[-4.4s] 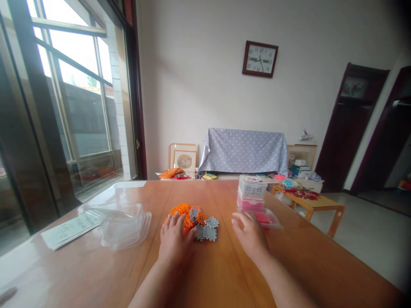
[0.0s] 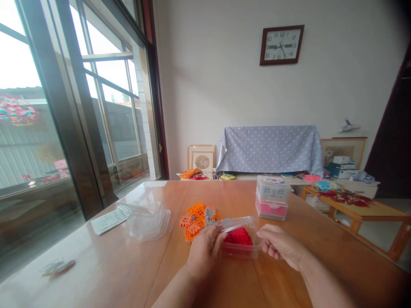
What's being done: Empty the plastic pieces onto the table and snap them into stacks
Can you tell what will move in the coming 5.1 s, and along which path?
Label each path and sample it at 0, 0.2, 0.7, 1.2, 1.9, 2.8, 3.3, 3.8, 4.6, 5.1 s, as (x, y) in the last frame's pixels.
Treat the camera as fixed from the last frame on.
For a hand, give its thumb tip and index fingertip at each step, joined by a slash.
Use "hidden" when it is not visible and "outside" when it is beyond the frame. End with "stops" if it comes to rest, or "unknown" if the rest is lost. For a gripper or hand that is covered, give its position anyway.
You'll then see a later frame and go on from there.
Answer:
clear shallow plastic tub: (238, 243) (235, 243) (238, 230) (221, 216) (224, 208) (230, 220) (231, 225) (229, 247) (225, 235) (225, 224)
clear plastic lid: (231, 225) (226, 212) (183, 197) (180, 203) (182, 205) (206, 204) (211, 218) (211, 227) (218, 219) (221, 216)
bunch of red plastic pieces: (238, 238) (231, 239) (231, 227) (211, 221) (199, 222) stops
left hand: (225, 236)/(227, 234) (217, 228)/(219, 232) (181, 211)/(185, 214) (178, 212)/(182, 214) (180, 213)/(185, 215) (198, 220)/(202, 214) (193, 213)/(197, 218) (195, 216)/(197, 219) unknown
right hand: (258, 232)/(263, 241) (254, 233)/(260, 240) (260, 223)/(266, 233) (229, 221)/(236, 225) (226, 222)/(230, 224) (246, 215)/(251, 223) (246, 216)/(250, 222) (243, 224)/(244, 225) (242, 221)/(247, 226) (245, 216)/(246, 217)

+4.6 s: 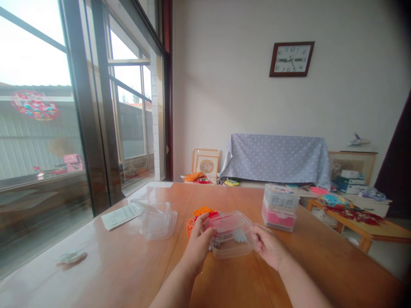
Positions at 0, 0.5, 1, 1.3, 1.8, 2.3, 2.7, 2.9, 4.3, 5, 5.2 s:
clear shallow plastic tub: (233, 240) (235, 229) (233, 237) (233, 239) (235, 235) (234, 240) (234, 240) (237, 239) (239, 218) (235, 207) (235, 207)
clear plastic lid: (228, 224) (231, 220) (232, 224) (232, 226) (235, 228) (234, 234) (234, 233) (237, 233) (241, 212) (235, 203) (236, 203)
right hand: (251, 228)/(255, 233) (254, 223)/(255, 223) (255, 218)/(248, 222) (255, 219)/(250, 224) (258, 221)/(252, 225) (253, 218)/(247, 220) (254, 221)/(254, 222) (261, 219)/(259, 220) (251, 219)/(252, 219) (245, 202)/(246, 205) unknown

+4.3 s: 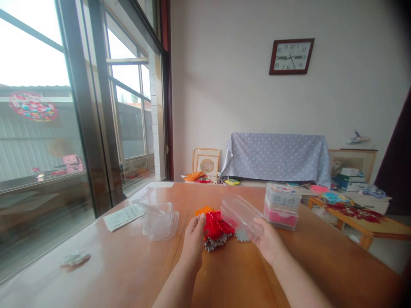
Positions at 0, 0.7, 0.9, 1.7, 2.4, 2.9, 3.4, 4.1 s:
clear shallow plastic tub: (242, 217) (238, 207) stops
clear plastic lid: (244, 212) (238, 203) stops
clear hinged box with picture label: (283, 198) (283, 198) (283, 198) (283, 198) (281, 193) (283, 191) (240, 238) (239, 244)
bunch of grey lattice plastic pieces: (283, 200) (283, 200) (283, 200) (283, 200) hidden hidden (238, 242) (240, 249)
left hand: (207, 215)/(209, 218) (201, 215)/(200, 221) (202, 216)/(201, 222) (208, 217)/(206, 224) (207, 216)/(207, 223) (207, 216)/(207, 225) (222, 223)/(221, 218) (247, 259)/(236, 227)
right hand: (254, 219)/(254, 218) (247, 202)/(248, 204) unknown

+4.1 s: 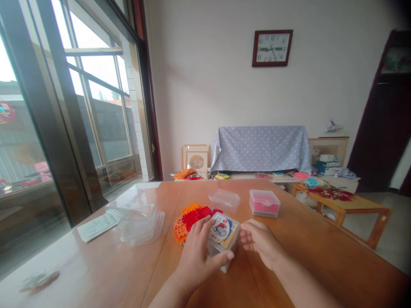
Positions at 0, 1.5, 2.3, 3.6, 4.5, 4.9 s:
clear hinged box with picture label: (222, 240) (223, 235) (224, 235) (223, 241) (226, 232) (218, 235)
bunch of grey lattice plastic pieces: (223, 244) (228, 238) (229, 239) (226, 234) (225, 228) (222, 233)
left hand: (228, 254)/(218, 223) (219, 240)/(215, 225) (222, 243)/(217, 226) (204, 221)/(206, 223) (192, 217)/(203, 222) (202, 220)/(208, 226)
right hand: (242, 225)/(243, 231) (231, 229)/(232, 233) (231, 229)/(234, 236) (235, 227)/(236, 224) (237, 227)/(228, 217) (236, 221)/(221, 227)

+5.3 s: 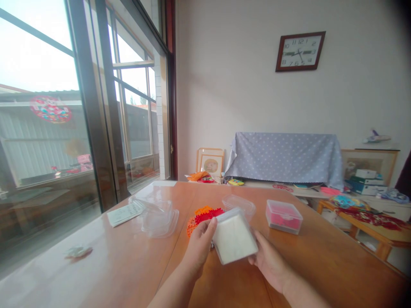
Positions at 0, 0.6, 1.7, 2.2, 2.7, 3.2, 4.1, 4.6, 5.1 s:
clear hinged box with picture label: (234, 237) (233, 232) (218, 220) (225, 223) (236, 211) (237, 211) (234, 222) (230, 224) (227, 228)
bunch of grey lattice plastic pieces: (237, 242) (232, 251) stops
left hand: (216, 219)/(221, 227) (217, 220)/(219, 220) (201, 211)/(207, 210) (208, 215)/(212, 215) unknown
right hand: (252, 229)/(243, 229) (253, 228)/(248, 224) (248, 239)/(253, 225) (246, 235)/(246, 238) (254, 228)/(255, 230) (255, 226)/(254, 230) (244, 241)/(242, 245) (239, 245)/(236, 249) (237, 247)/(234, 248)

